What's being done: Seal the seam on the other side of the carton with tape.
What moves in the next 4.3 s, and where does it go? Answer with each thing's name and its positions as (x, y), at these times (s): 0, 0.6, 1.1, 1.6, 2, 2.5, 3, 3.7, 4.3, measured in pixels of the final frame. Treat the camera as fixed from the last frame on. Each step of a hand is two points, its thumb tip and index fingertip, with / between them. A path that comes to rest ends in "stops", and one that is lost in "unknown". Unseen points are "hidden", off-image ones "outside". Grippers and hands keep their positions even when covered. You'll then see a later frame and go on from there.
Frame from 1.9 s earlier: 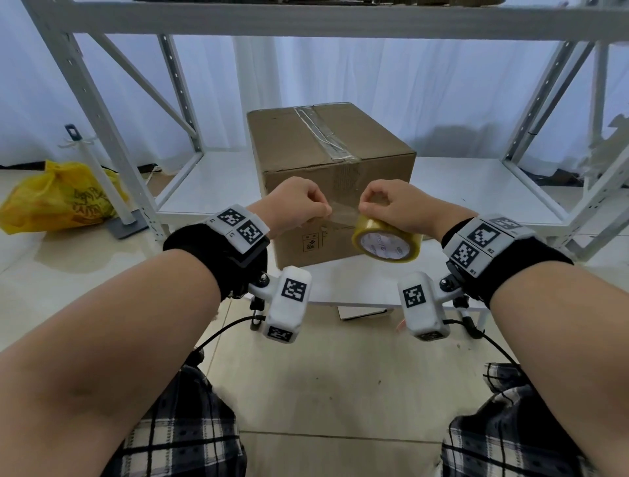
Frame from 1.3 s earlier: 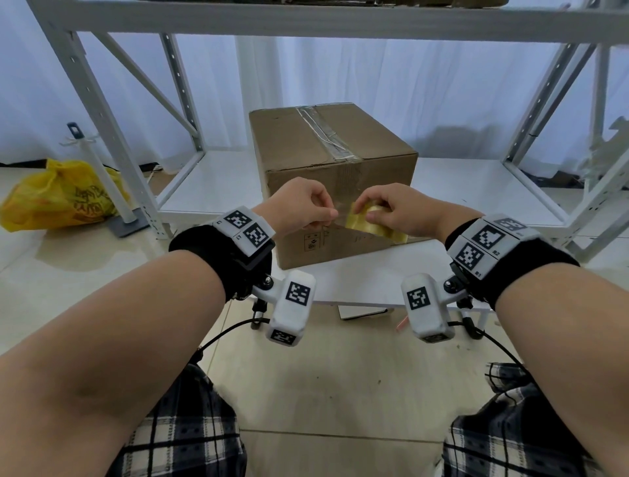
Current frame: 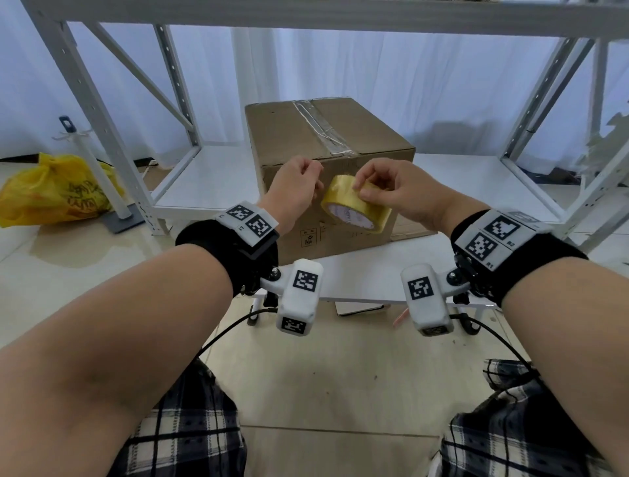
yellowish clear packing tape roll: (355, 205) (328, 204) (333, 206) (334, 201) (335, 188) (329, 195) (327, 183) (323, 189) (335, 183)
left hand: (318, 158)/(326, 170) (313, 148)/(317, 168) (306, 145)/(317, 166) (305, 141)/(319, 161) (315, 126)/(317, 161) (315, 138)/(322, 168) (301, 130)/(305, 151) (316, 137)/(318, 160) (333, 121)/(330, 156)
right hand: (360, 194)/(355, 192) (358, 168)/(357, 183) (339, 153)/(327, 168) (358, 140)/(341, 162) (342, 133)/(337, 155) (334, 170)/(332, 185) (346, 156)/(338, 165) (347, 156)/(347, 160) (367, 124)/(358, 138)

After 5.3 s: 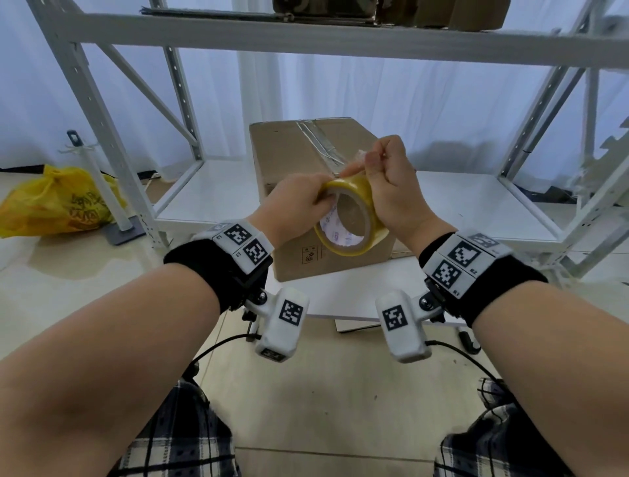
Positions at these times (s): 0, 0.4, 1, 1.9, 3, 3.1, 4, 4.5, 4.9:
yellowish clear packing tape roll: (349, 216) (349, 216) (353, 208) (339, 208) (353, 232) (348, 225) (353, 229) (366, 234) (376, 228)
left hand: (334, 192)/(334, 199) (337, 193)/(333, 201) (336, 186)/(331, 196) (319, 168)/(322, 177) (329, 166)/(334, 176) (316, 162)/(322, 170) (285, 143)/(288, 149) (275, 137)/(280, 141) (276, 140)/(280, 145)
right hand: (368, 149)/(369, 160) (378, 145)/(380, 154) (408, 128)/(407, 140) (340, 204)/(333, 197) (335, 194)/(330, 219) (332, 201)/(328, 218) (335, 219)/(333, 190) (332, 224)/(337, 209) (346, 209)/(351, 202)

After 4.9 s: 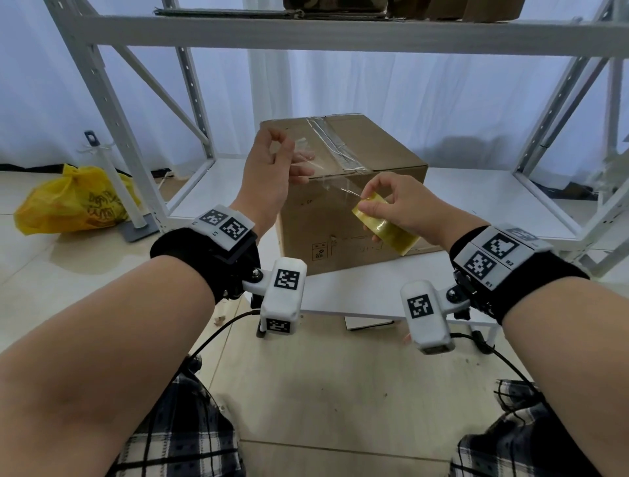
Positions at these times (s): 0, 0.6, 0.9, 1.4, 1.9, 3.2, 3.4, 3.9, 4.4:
yellowish clear packing tape roll: (386, 224) (397, 226) (380, 190) (360, 196) (364, 185) (349, 221) (349, 232) (346, 232) (350, 211)
left hand: (286, 137)/(290, 142) (302, 169)/(286, 158) (293, 160)/(285, 167) (244, 159)/(238, 162) (248, 162)/(249, 172) (324, 213)/(333, 208) (332, 229)/(336, 226) (326, 226)/(327, 229) (346, 203)/(344, 186)
right hand: (357, 205)/(361, 199) (360, 191)/(373, 197) (347, 169)/(367, 171) (309, 164)/(337, 163) (325, 188)/(327, 167) (339, 241)/(331, 223) (345, 249)/(335, 233) (347, 249)/(337, 232) (329, 217)/(337, 199)

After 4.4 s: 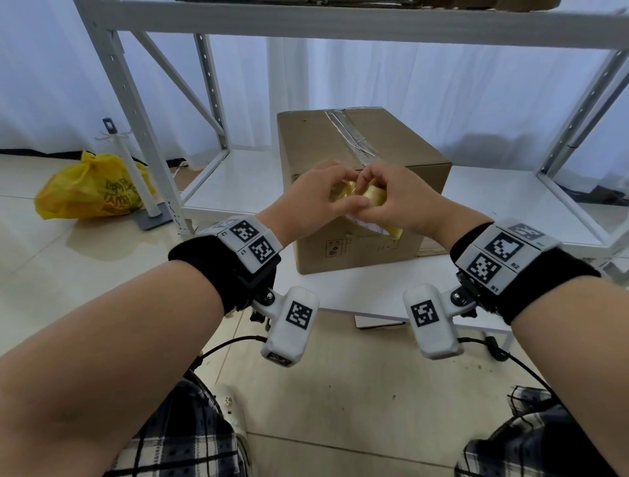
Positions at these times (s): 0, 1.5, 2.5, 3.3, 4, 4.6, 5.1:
yellowish clear packing tape roll: (370, 208) (359, 230) (371, 221) (371, 238) (366, 220) (354, 236) (365, 232)
left hand: (366, 200)/(364, 182) (334, 207)/(329, 214) (354, 215)/(325, 223) (343, 182)/(336, 200) (332, 183)/(324, 188) (334, 227)/(329, 231) (338, 206)/(339, 211)
right hand: (347, 214)/(357, 196) (344, 210)/(355, 215) (348, 206)/(372, 212) (336, 243)/(350, 222) (347, 222)/(350, 211) (341, 241)/(340, 230) (343, 235)/(353, 237)

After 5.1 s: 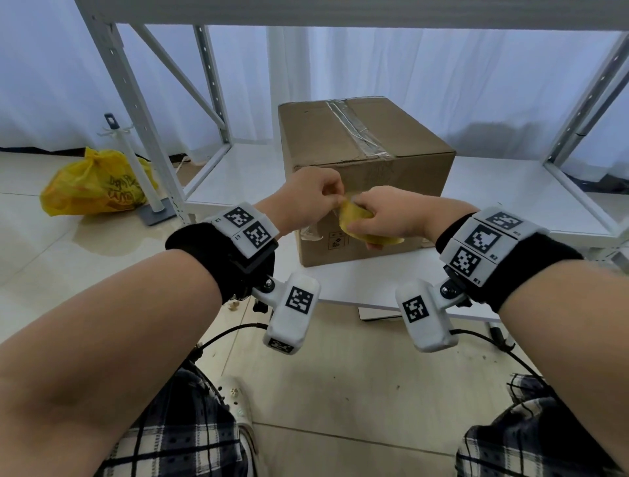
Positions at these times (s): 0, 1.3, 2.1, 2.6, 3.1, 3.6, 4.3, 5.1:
yellowish clear packing tape roll: (368, 222) (364, 226) (366, 223) (375, 236) (382, 214) (397, 208) (406, 179) (385, 180)
left hand: (340, 197)/(341, 202) (341, 208)/(336, 213) (343, 204)/(332, 210) (347, 195)/(349, 202) (331, 173)/(330, 179) (305, 186)/(298, 178) (305, 148)/(298, 144) (341, 161)/(333, 169)
right hand: (346, 226)/(355, 228) (339, 225)/(347, 230) (339, 222)/(348, 214) (343, 233)/(355, 239) (345, 202)/(367, 205) (369, 209)/(394, 200) (382, 195)/(401, 177) (357, 193)/(349, 163)

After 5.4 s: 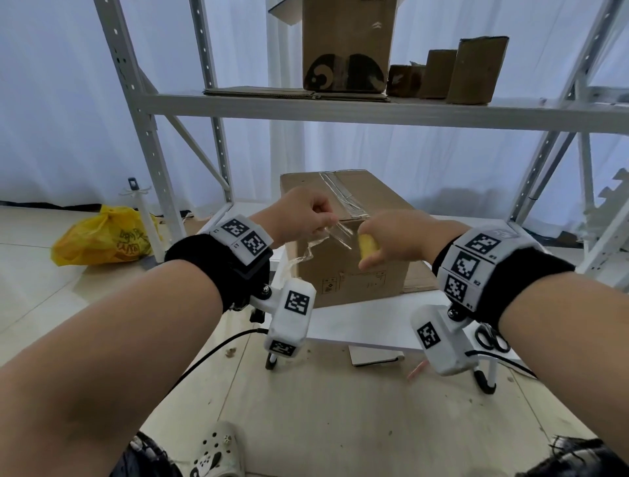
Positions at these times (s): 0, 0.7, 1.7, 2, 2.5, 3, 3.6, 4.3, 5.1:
yellowish clear packing tape roll: (375, 246) (370, 220) (336, 219) (338, 212) (340, 210) (358, 232) (359, 225) (348, 214) (346, 233)
left hand: (334, 218)/(329, 223) (297, 206)/(299, 216) (296, 186)/(321, 212) (303, 192)/(318, 226) (305, 187)/(324, 209) (318, 208)/(308, 224) (283, 204)/(280, 217) (240, 229)/(242, 223) (310, 231)/(308, 230)
right hand: (355, 266)/(372, 247) (344, 205)/(354, 202) (295, 199)/(307, 207) (301, 194)/(310, 197) (306, 186)/(311, 189) (334, 194)/(336, 209) (315, 203)/(336, 208) (312, 206)/(319, 206) (307, 212)/(312, 216)

